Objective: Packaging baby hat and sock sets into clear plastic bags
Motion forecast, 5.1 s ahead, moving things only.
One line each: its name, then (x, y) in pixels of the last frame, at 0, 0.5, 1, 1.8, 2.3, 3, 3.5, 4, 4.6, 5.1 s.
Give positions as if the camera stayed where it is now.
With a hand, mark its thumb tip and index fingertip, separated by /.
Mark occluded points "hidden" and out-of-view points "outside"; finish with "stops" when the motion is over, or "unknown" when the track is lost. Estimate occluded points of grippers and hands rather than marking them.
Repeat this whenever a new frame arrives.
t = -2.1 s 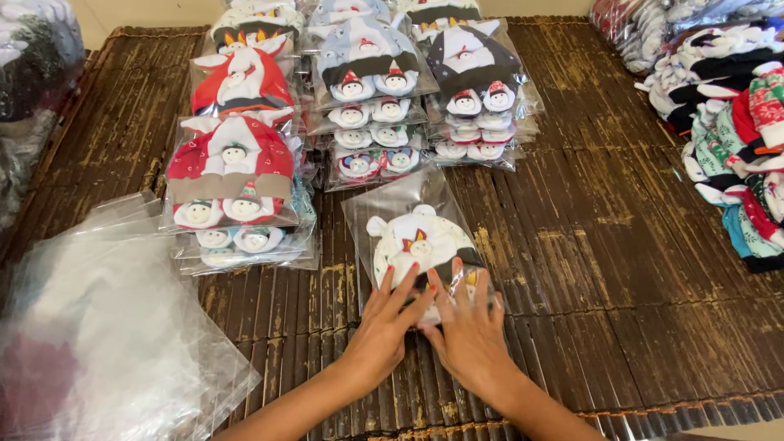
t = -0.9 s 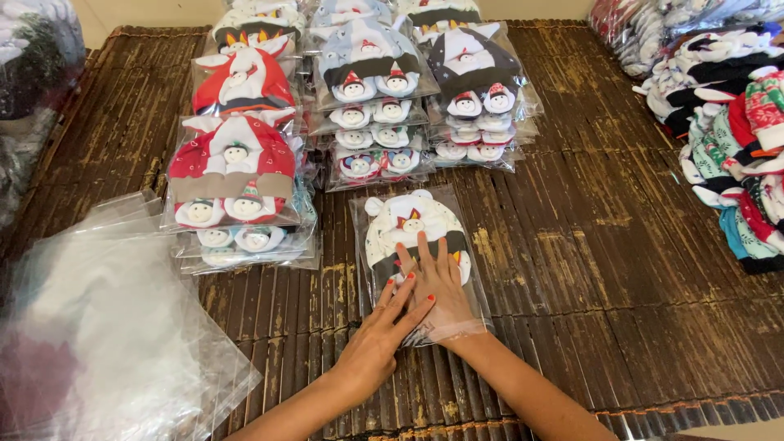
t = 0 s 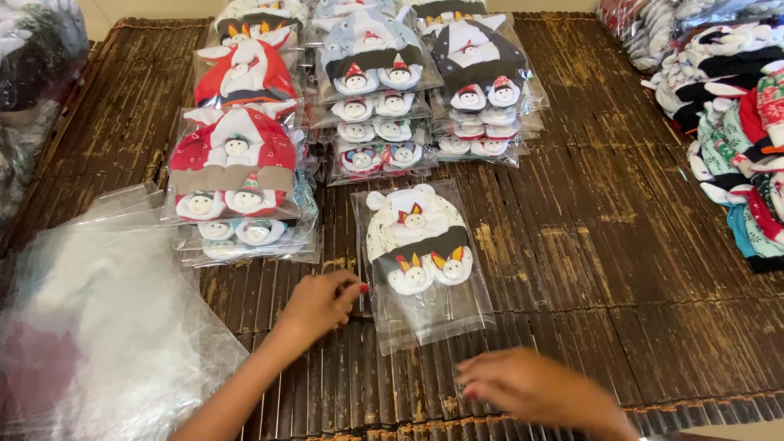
white baby hat and sock set in clear bag: (421, 252) (421, 254) (419, 253) (417, 237) (416, 235) (525, 223) (582, 160) (567, 148) stops
stack of patterned baby hats: (760, 233) (760, 233) (760, 233) (760, 233) (760, 233) (760, 233) (760, 233) (760, 233) (712, 188) (706, 220)
left hand: (357, 293)/(358, 295) (377, 303)/(376, 301) (368, 305)/(367, 303) (357, 280)/(369, 280) (383, 270)/(369, 245) (417, 272)/(416, 254) (417, 281)/(419, 268) stops
right hand: (473, 389)/(467, 395) (485, 277)/(482, 285) (484, 282)/(484, 290) (482, 274)/(480, 273) (479, 254)/(484, 236) (571, 239)/(584, 219) (623, 178)/(631, 164) (675, 221)/(673, 202) (708, 240)/(710, 212) (686, 272)/(684, 258)

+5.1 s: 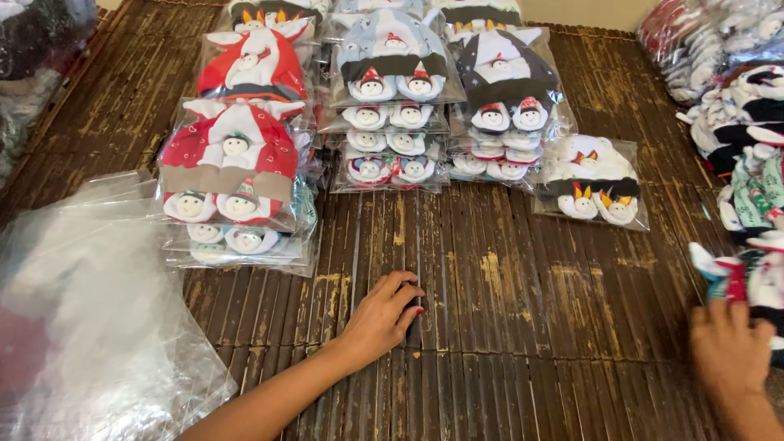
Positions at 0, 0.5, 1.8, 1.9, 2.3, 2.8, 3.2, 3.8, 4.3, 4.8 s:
stack of patterned baby hats: (747, 288) (696, 337) (692, 363) stops
red and white baby hat with ears: (772, 272) (718, 302) (742, 273) (744, 271) (436, 318) (439, 320) (435, 302) stops
red baby sock with white face: hidden (779, 303) hidden hidden (449, 311) (462, 322) (457, 308) (473, 297) (509, 291) (535, 306)
red baby sock with white face: hidden (731, 335) hidden hidden (407, 351) (411, 341) (410, 329) (409, 319) stops
left hand: (415, 309)/(419, 295) (415, 312)/(420, 298) (424, 304)/(434, 295) (422, 296)/(435, 299) (400, 270)/(408, 278) (405, 301)/(407, 273) (406, 297)/(405, 260) (400, 291)/(390, 261) (388, 268)/(382, 244) (399, 286)/(384, 245)
right hand: (709, 329)/(709, 314) (599, 353)/(600, 344) unknown

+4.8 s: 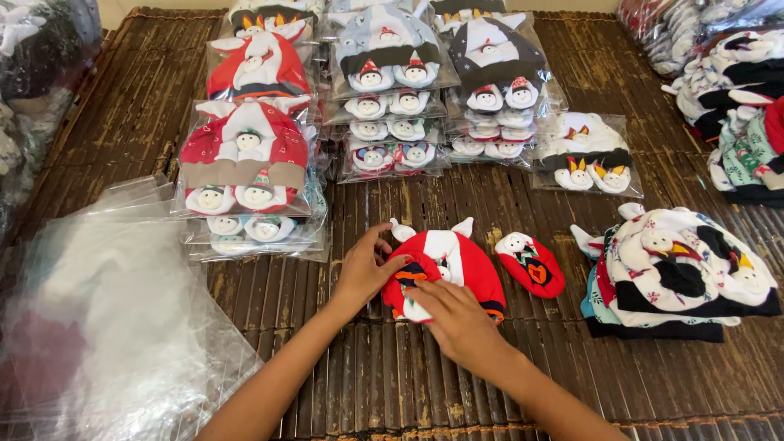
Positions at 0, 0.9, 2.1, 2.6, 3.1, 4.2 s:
red and white baby hat with ears: (443, 273) (439, 272) (443, 268) (441, 263) (442, 250) (445, 251)
red baby sock with white face: (414, 287) (464, 277) (469, 275) (466, 268) (464, 244) (433, 304)
left hand: (406, 261)/(389, 225) (428, 309)/(429, 303) (434, 316)/(446, 304) (432, 308)/(438, 298) (420, 282)/(429, 281) (432, 276)/(435, 270)
right hand: (430, 315)/(411, 289) (466, 313)/(461, 281) (425, 235)/(429, 229) (465, 307)/(463, 269) (481, 270)/(460, 241) (443, 313)/(436, 288)

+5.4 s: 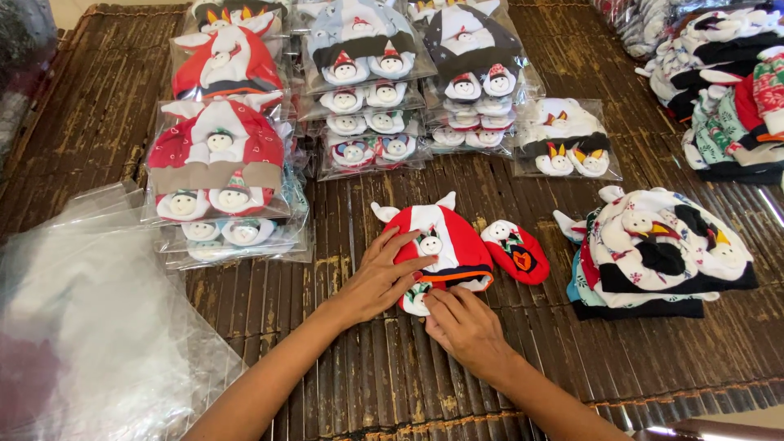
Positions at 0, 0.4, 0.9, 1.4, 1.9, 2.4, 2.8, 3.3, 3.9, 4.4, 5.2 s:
red baby sock with white face: (516, 251) (516, 251) (511, 243) (463, 281) (484, 262) (466, 306) (457, 303) (459, 296) (474, 293) (464, 305) (464, 305)
left hand: (413, 275)/(433, 262) (411, 281)/(429, 262) (422, 273)/(427, 266) (447, 275)/(445, 228) (436, 261)/(436, 239) (429, 267)/(429, 265) (434, 265)/(437, 261) (440, 280)/(439, 278) (419, 292)/(455, 272) (397, 308)/(424, 293) (396, 322)/(401, 309)
right hand: (435, 312)/(428, 296) (441, 317)/(437, 294) (515, 263)/(517, 248) (508, 280)/(479, 269) (507, 288)/(510, 264) (469, 341)/(476, 331) (462, 340)/(464, 328) (464, 315)/(461, 288) (485, 308)/(485, 295) (499, 293)/(499, 280) (475, 291)/(474, 281)

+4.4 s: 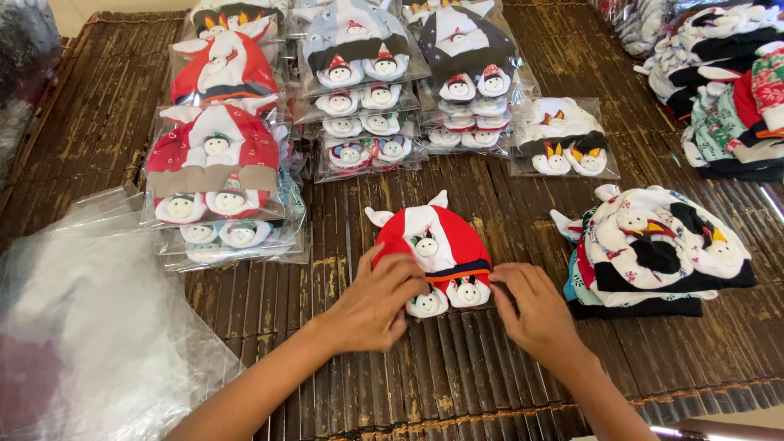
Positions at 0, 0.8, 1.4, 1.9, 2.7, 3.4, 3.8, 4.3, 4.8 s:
clear plastic bag: hidden hidden hidden (124, 338) (126, 340) (75, 357) (354, 280) (399, 234) (394, 227)
left hand: (394, 308)/(420, 293) (394, 322)/(398, 309) (399, 286)/(408, 280) (388, 284)/(397, 286) (183, 372)/(174, 344) (96, 388)/(86, 377) (397, 273)/(391, 266) (431, 273)/(434, 249) (404, 248)/(403, 241)
right hand: (495, 293)/(495, 279) (472, 290)/(471, 281) (473, 274)/(461, 268) (474, 279)/(465, 277) (483, 278)/(472, 265) (473, 285)/(460, 270) (416, 330)/(416, 268) (464, 245)/(459, 250) (487, 246)/(484, 246)

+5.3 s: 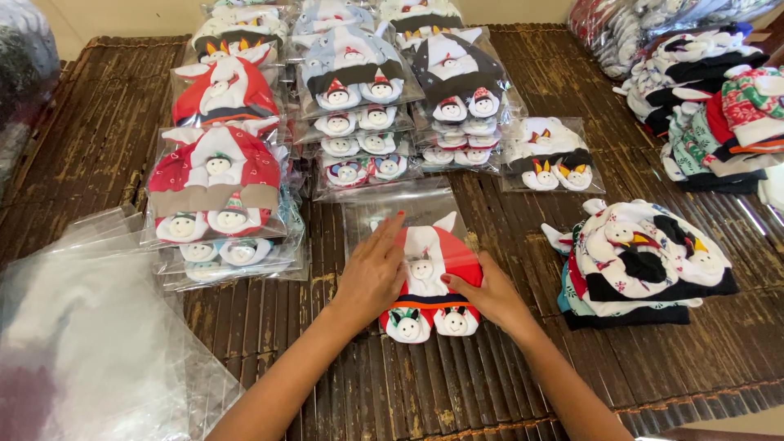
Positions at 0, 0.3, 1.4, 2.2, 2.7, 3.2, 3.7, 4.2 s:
red and white baby hat with ears: (425, 267) (430, 282) (445, 333) (449, 315) (449, 298) (443, 299) (438, 269) (435, 272)
red baby sock with white face: (456, 320) (468, 330) (500, 370) (497, 358) (488, 349) (486, 344) (476, 296) (470, 309)
red baby sock with white face: (407, 323) (417, 342) (461, 401) (454, 380) (440, 361) (441, 361) (438, 321) (432, 326)
clear plastic bag: (402, 227) (399, 233) (388, 245) (408, 228) (408, 231) (409, 244) (413, 244) (416, 244)
left hand: (398, 264)/(398, 259) (392, 259)/(399, 253) (413, 276)/(422, 269) (404, 276)/(425, 265) (406, 273)/(418, 257) (418, 288)/(445, 264) (421, 286)/(444, 261) (422, 296)/(443, 279)
right hand: (444, 282)/(459, 271) (453, 288)/(462, 268) (474, 322)/(466, 288) (481, 301)/(475, 277) (483, 297)/(480, 271) (469, 291)/(477, 264) (498, 277)/(497, 257) (497, 327)/(491, 275)

